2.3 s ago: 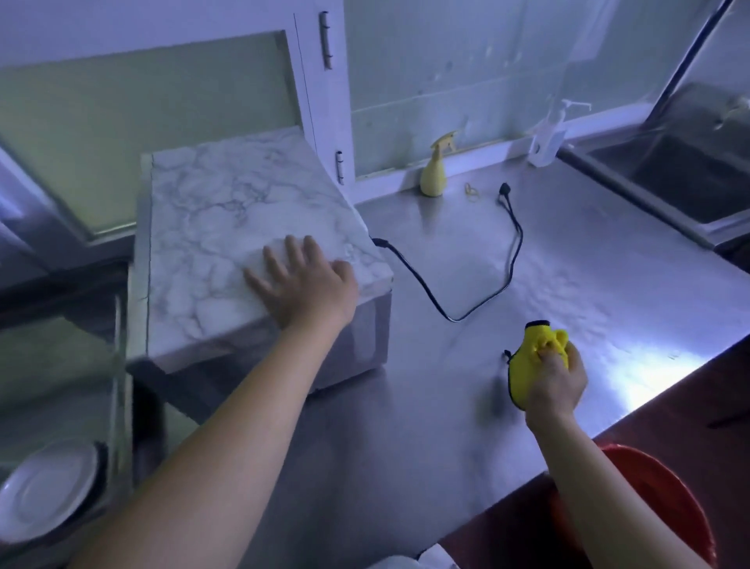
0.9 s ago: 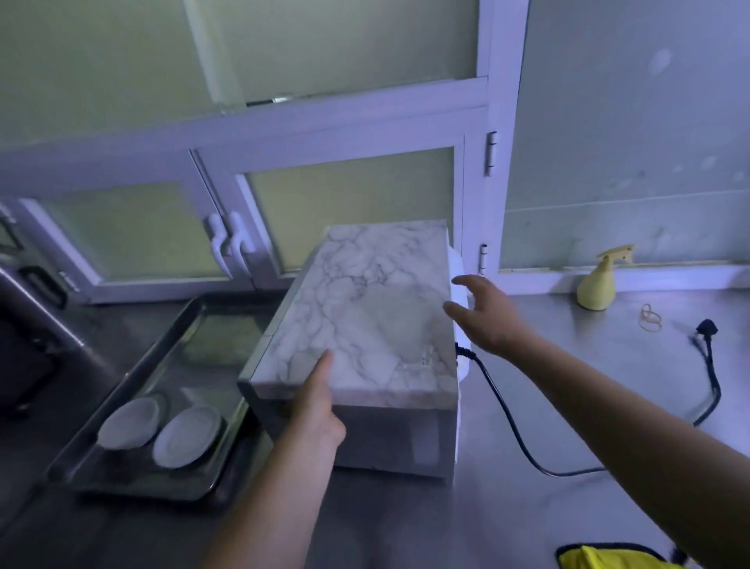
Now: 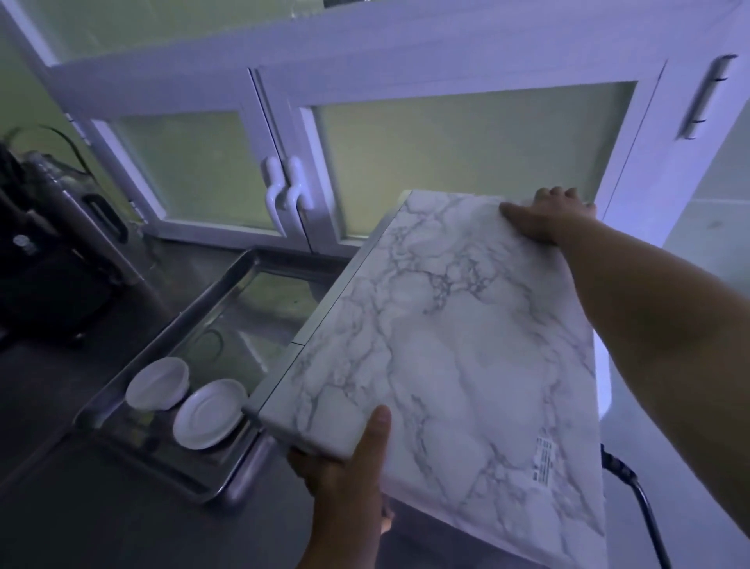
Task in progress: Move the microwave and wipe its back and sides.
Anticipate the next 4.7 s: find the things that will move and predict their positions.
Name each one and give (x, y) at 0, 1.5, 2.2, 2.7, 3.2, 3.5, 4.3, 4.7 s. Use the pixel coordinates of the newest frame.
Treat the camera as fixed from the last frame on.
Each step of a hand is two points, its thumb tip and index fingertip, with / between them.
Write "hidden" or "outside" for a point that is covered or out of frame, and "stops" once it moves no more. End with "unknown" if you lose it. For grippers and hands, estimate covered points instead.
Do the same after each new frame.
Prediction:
marble-patterned microwave: (451, 364) outside (466, 417) (472, 428) stops
black power cord with plug: (645, 510) (645, 510) (645, 510) (645, 510) outside outside outside hidden
left hand: (388, 421)/(317, 416) outside/(223, 538) (264, 363)/(278, 334) (210, 431)/(226, 430) outside outside outside outside
right hand: (503, 207)/(545, 198) outside (439, 450)/(458, 421) outside/(443, 525) outside outside outside outside

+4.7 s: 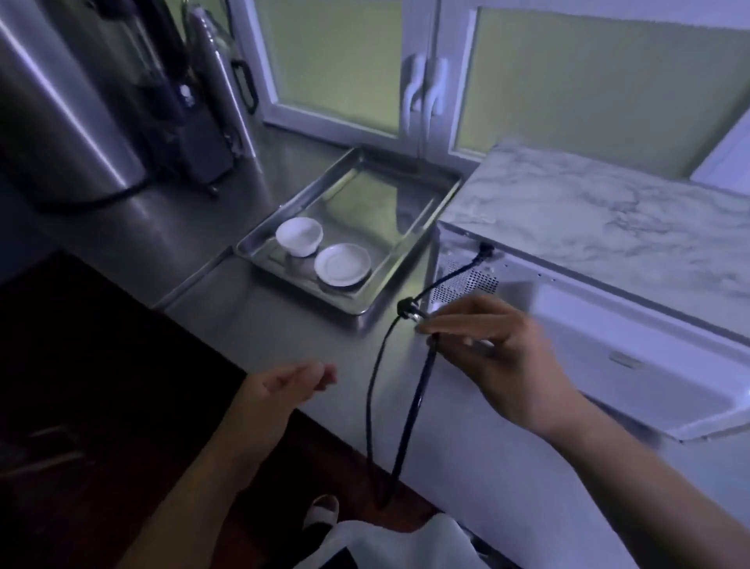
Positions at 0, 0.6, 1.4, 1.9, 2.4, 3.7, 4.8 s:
yellow cloth with black trim: outside outside outside outside outside (394, 448) (388, 433)
black power cord with plug: (375, 469) (268, 392) (329, 332) (333, 320) stops
left hand: (320, 368)/(335, 372) (198, 293)/(205, 284) (234, 257)/(220, 245) (453, 387)/(468, 388) (509, 455)/(526, 461) (365, 441)/(392, 408) (383, 394)/(389, 378)
right hand: (433, 339)/(418, 329) (234, 267)/(222, 254) (375, 333)/(366, 338) (573, 470)/(570, 471) outside (425, 464)/(418, 458) (426, 439)/(427, 427)

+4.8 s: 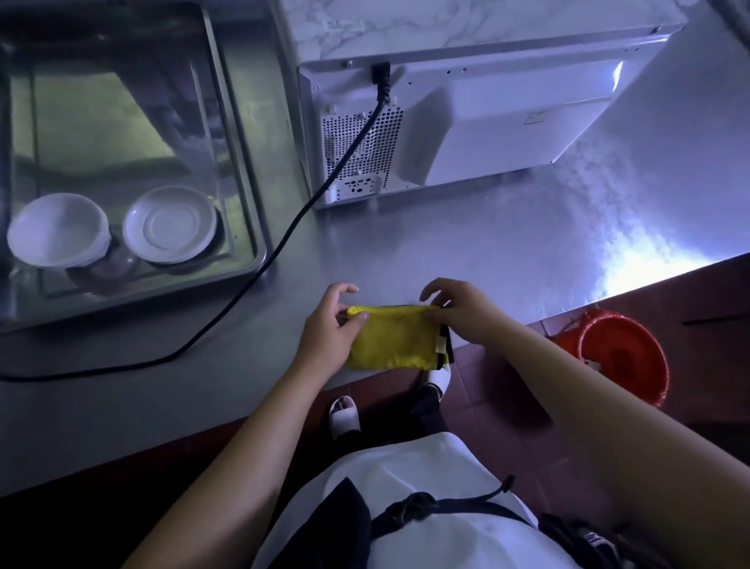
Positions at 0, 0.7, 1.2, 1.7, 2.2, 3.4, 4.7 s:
yellow cloth with black trim: (396, 337) (404, 327) (431, 325) (537, 284) (689, 185) outside (720, 21)
left hand: (366, 313)/(360, 295) (387, 368)/(377, 306) (393, 322)/(399, 313) (483, 242)/(492, 221) (605, 195)/(620, 158) (656, 182)/(661, 133) outside
right hand: (429, 311)/(423, 303) (410, 368)/(418, 300) (454, 318)/(449, 317) (567, 297)/(538, 288) (618, 196)/(611, 168) (722, 164)/(666, 156) (636, 55)/(677, 46)

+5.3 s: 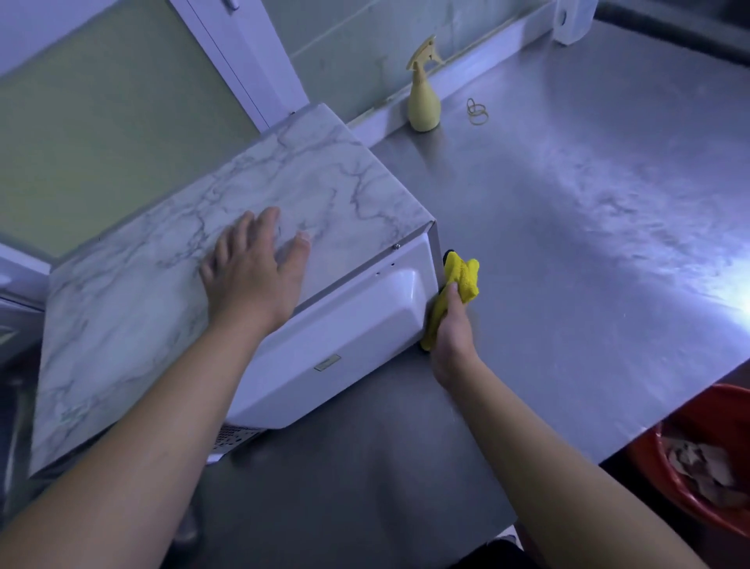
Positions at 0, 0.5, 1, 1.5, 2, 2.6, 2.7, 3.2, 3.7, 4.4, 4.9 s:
yellow cloth with black trim: (452, 293) (443, 255) (364, 314) (218, 417) (244, 527) (442, 286) (435, 279) (303, 396) (225, 449) (442, 298) (404, 362)
left hand: (300, 237)/(275, 212) (280, 243)/(280, 220) (205, 296)/(210, 253) (213, 289)/(216, 250) (211, 291)/(214, 251) stops
right hand: (448, 279)/(455, 272) (422, 234)/(422, 210) (325, 342)/(360, 287) (177, 449)/(196, 390) (233, 494)/(259, 452) (420, 273)/(441, 243) (409, 281)/(437, 253) (259, 403)/(311, 377) (196, 475)/(224, 421) (434, 287)/(436, 272) (417, 348)/(412, 341)

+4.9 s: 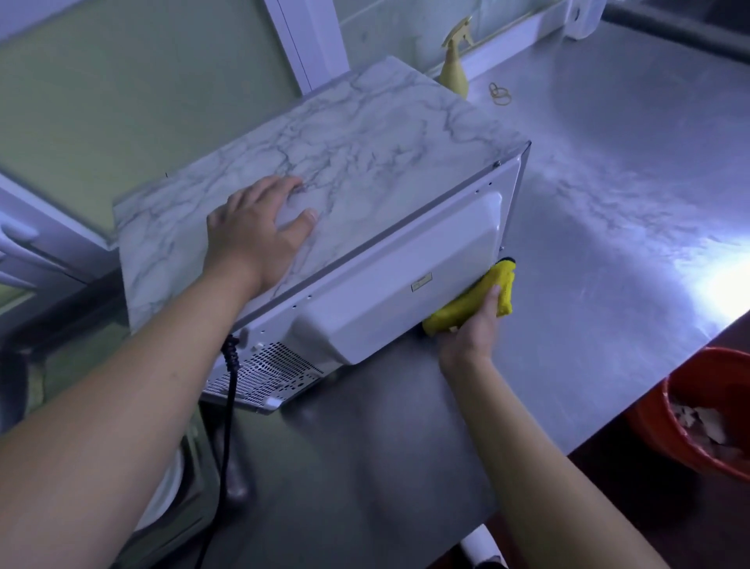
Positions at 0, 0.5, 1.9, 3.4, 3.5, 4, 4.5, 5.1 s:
yellow cloth with black trim: (473, 298) (331, 387) (328, 399) (297, 440) (299, 427) (315, 401) (317, 437) (322, 406)
left hand: (309, 208)/(299, 180) (310, 207)/(302, 180) (309, 208)/(302, 182) (308, 207)/(302, 180) (309, 207)/(300, 181) (309, 207)/(301, 181) (309, 208)/(304, 186) (252, 371)/(194, 303)
right hand: (493, 279)/(477, 281) (363, 368)/(334, 365) (330, 384)/(335, 369) (294, 425)/(290, 411) (302, 428)/(308, 385) (308, 435)/(315, 377) (329, 435)/(322, 432) (322, 414)/(318, 395)

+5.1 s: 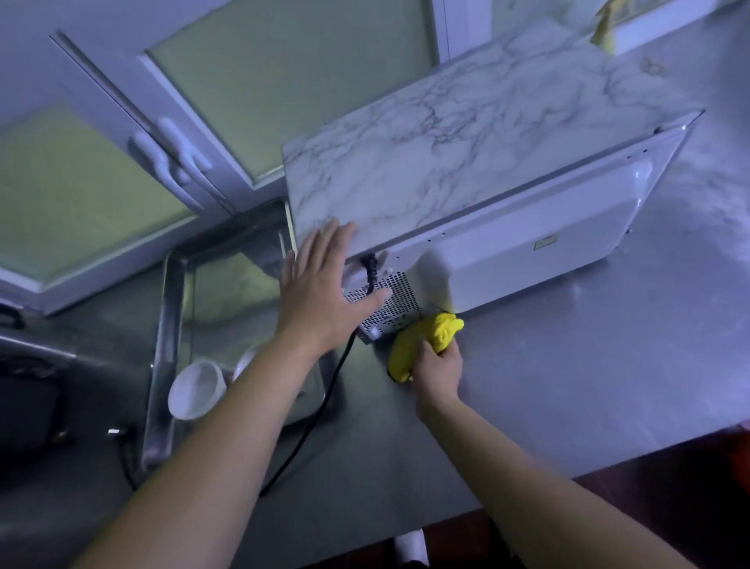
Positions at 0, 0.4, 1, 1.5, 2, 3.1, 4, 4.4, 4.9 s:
yellow cloth with black trim: (422, 343) (391, 338) (426, 313) (387, 322) (420, 338) (403, 376) (396, 340) (394, 377) (397, 358)
left hand: (385, 287)/(348, 225) (360, 320)/(334, 231) (345, 303)/(337, 220) (340, 301)/(335, 223) (337, 301)/(338, 225) stops
right hand: (421, 348)/(419, 333) (373, 354)/(382, 335) (424, 342)/(420, 314) (379, 354)/(374, 334) (422, 332)/(433, 310) (401, 364)/(398, 341) (384, 373)/(371, 354) (389, 375)/(388, 369) (414, 342)/(411, 340)

